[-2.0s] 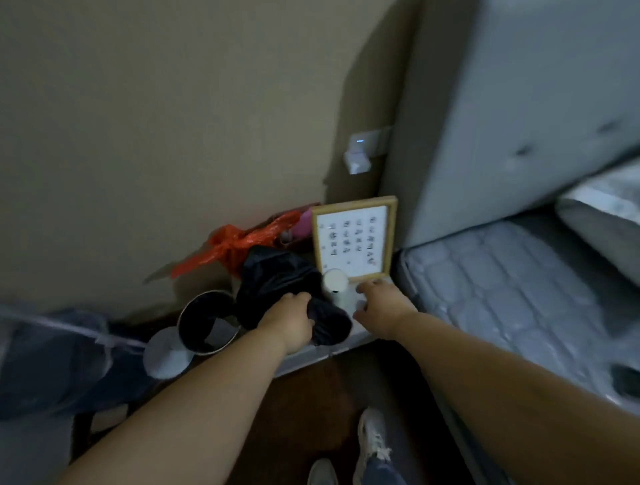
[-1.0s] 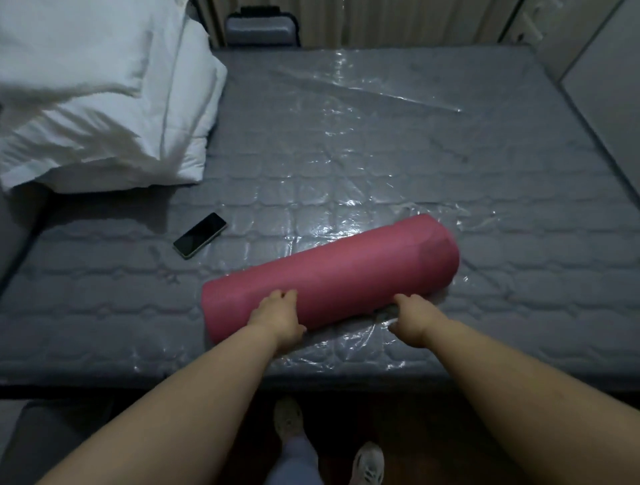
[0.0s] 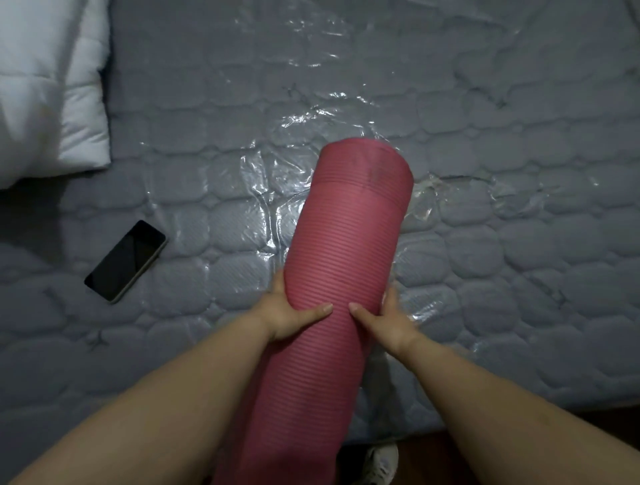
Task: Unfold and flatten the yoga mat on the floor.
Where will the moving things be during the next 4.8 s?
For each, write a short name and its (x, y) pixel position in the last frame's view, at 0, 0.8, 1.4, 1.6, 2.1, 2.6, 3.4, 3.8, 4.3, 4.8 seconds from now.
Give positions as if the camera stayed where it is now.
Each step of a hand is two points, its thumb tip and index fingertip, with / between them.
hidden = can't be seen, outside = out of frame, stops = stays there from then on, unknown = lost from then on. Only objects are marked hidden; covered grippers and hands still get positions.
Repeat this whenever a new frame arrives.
pink ribbed yoga mat: (325, 315) outside outside outside outside outside outside outside outside outside
left hand: (334, 310)/(287, 267) outside outside outside outside outside outside outside outside outside
right hand: (342, 308)/(382, 277) outside outside outside outside outside outside outside outside outside

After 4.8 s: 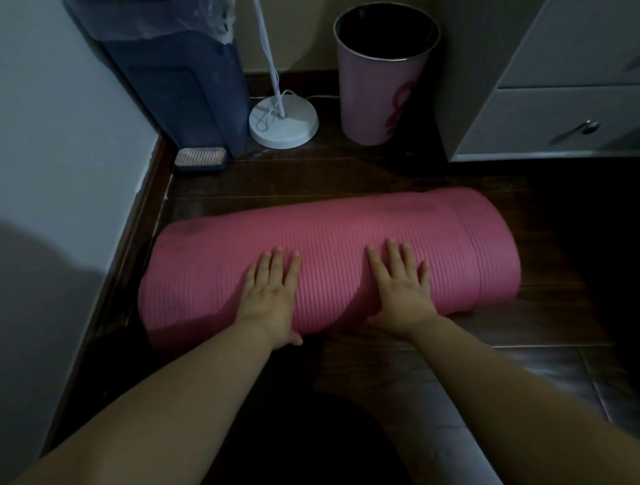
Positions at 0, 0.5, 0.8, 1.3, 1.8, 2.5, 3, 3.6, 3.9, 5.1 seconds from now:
pink ribbed yoga mat: (332, 265) (336, 261) (333, 289) (323, 276) (323, 276) (326, 288) (329, 268) (328, 262) (327, 259) (336, 281)
left hand: (301, 335)/(294, 249) (289, 283)/(296, 252) (279, 291)/(287, 268) (275, 310)/(284, 265) (295, 359)/(305, 273) (299, 294)/(297, 274) (303, 332)/(295, 280) (286, 300)/(295, 273) (288, 299)/(290, 279) (310, 373)/(302, 312)
right hand: (360, 316)/(372, 241) (381, 262)/(371, 242) (370, 278)/(371, 264) (355, 349)/(359, 264) (365, 310)/(359, 266) (359, 306)/(362, 263) (356, 341)/(346, 272) (343, 332)/(340, 269) (352, 319)/(345, 275) (369, 367)/(351, 300)

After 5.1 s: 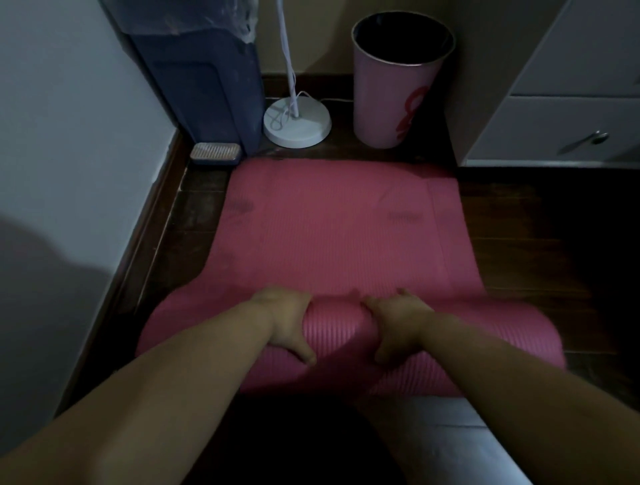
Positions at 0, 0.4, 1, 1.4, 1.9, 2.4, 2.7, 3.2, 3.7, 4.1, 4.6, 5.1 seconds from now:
pink ribbed yoga mat: (345, 275) (344, 278) (338, 279) (332, 299) (343, 318) (333, 385) (348, 441) (372, 455) outside outside outside outside
left hand: (317, 362)/(310, 304) (330, 322)/(319, 299) (331, 392)/(334, 312) (297, 448)/(298, 341) (290, 430)/(298, 374) outside/(292, 421) outside/(323, 469) outside outside outside outside outside
right hand: (374, 360)/(359, 295) (374, 346)/(396, 298) (374, 414)/(363, 324) (388, 399)/(368, 345) outside/(394, 411) outside/(391, 435) outside outside outside outside outside outside

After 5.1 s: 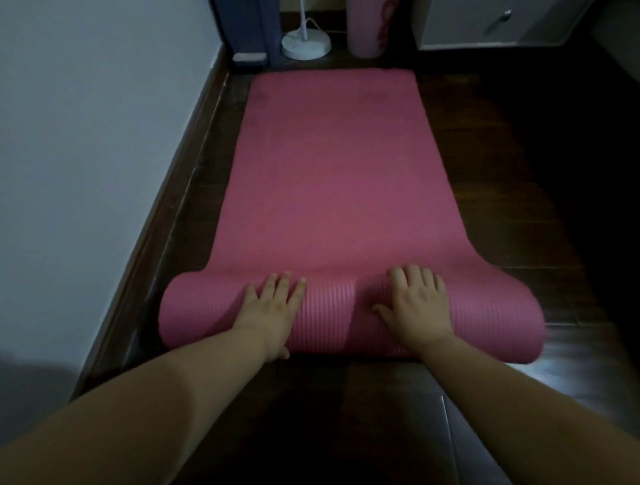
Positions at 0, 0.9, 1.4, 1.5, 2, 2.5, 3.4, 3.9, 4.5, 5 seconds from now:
pink ribbed yoga mat: (340, 210) (364, 215) (370, 211) (374, 212) (367, 242) (351, 264) (344, 318) (337, 321) (338, 334) (339, 362)
left hand: (288, 351)/(302, 275) (323, 355)/(327, 285) (327, 330)/(325, 280) (332, 325)/(333, 278) (335, 457)/(315, 359) (317, 438)/(317, 388) outside/(310, 446) (302, 481)/(295, 435) outside/(320, 459) outside/(307, 474)
right hand: (379, 317)/(392, 284) (391, 331)/(383, 297) (396, 359)/(390, 297) (399, 344)/(389, 292) (401, 377)/(388, 338) (407, 478)/(393, 398) outside/(388, 422) outside/(366, 444) outside outside

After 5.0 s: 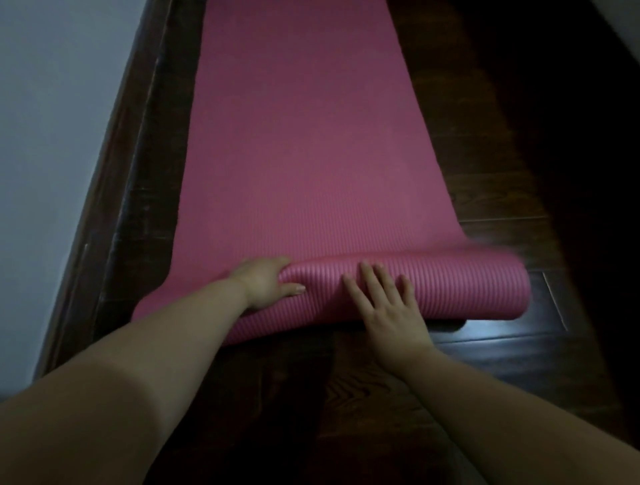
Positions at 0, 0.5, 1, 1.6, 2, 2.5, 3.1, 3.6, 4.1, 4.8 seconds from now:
pink ribbed yoga mat: (310, 160) (314, 151) (330, 171) (339, 200) (330, 207) (313, 208) (316, 219) (314, 222) (314, 212) (302, 233)
left hand: (306, 286)/(291, 267) (309, 297)/(296, 264) (322, 347)/(317, 317) (312, 407)/(310, 341) (292, 371)/(305, 318) (293, 364)/(282, 338) (307, 439)/(291, 365) (275, 365)/(263, 345) (280, 381)/(286, 330) (321, 425)/(311, 367)
right hand: (366, 320)/(349, 269) (367, 288)/(350, 265) (380, 340)/(367, 302) (369, 357)/(352, 321) (370, 349)/(366, 303) (340, 379)/(343, 314) (328, 382)/(346, 336) (353, 368)/(343, 322) (349, 358)/(357, 323) (364, 398)/(349, 362)

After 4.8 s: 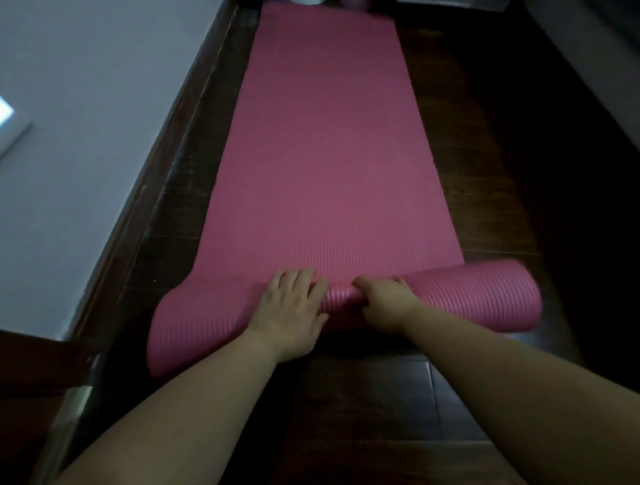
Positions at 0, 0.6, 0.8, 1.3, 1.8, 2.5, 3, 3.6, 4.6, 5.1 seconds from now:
pink ribbed yoga mat: (330, 165) (342, 213) (348, 233) (357, 253) (360, 271) (351, 255) (357, 274) (355, 316) (363, 380) (340, 395)
left hand: (329, 315)/(324, 273) (324, 347)/(317, 323) (327, 368)/(321, 342) (297, 463)/(302, 404) (309, 415)/(305, 392) (302, 369)/(295, 338) (303, 466)/(298, 417) outside/(301, 429) outside outside
right hand: (364, 306)/(353, 283) (359, 384)/(355, 333) (369, 363)/(357, 346) (366, 392)/(351, 361) (371, 411)/(359, 379) (366, 389)/(352, 347) (358, 463)/(368, 406) (387, 481)/(369, 416) outside outside

